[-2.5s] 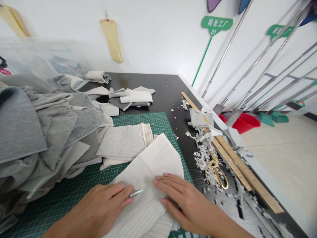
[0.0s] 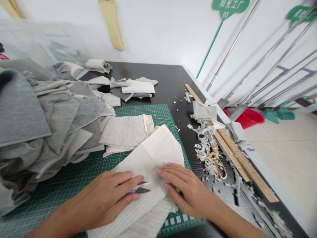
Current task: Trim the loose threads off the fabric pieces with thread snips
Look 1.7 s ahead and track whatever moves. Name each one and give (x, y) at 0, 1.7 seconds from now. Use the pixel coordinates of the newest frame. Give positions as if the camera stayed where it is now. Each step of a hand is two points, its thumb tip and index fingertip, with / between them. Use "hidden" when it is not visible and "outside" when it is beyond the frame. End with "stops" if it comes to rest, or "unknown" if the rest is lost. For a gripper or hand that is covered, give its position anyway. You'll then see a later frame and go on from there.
white ribbed fabric piece: (145, 179) (138, 186)
right hand: (168, 185)/(158, 173) (173, 181)/(165, 163)

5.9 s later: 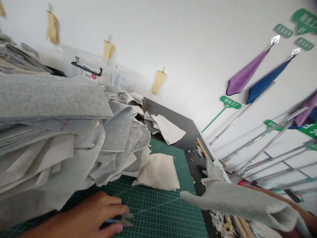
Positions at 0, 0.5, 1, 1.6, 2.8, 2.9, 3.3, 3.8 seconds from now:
blue-handled thread snips: (119, 220) (119, 217) (119, 211) (163, 235) hidden hidden outside outside
left hand: (117, 228)/(129, 216) (121, 222)/(131, 212) (123, 216)/(131, 204) outside/(166, 232) unknown

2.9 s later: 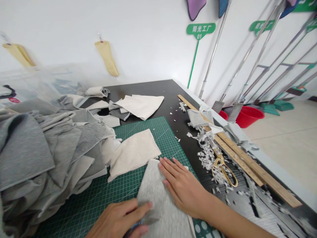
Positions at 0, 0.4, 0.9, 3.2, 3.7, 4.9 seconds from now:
blue-handled thread snips: hidden (145, 214) (147, 217) outside (146, 236) outside
light grey fabric piece: (163, 202) (165, 207) (164, 217) (165, 214) stops
right hand: (165, 182)/(157, 166) (172, 177)/(161, 165) (170, 179)/(161, 168) (170, 181)/(162, 169) stops

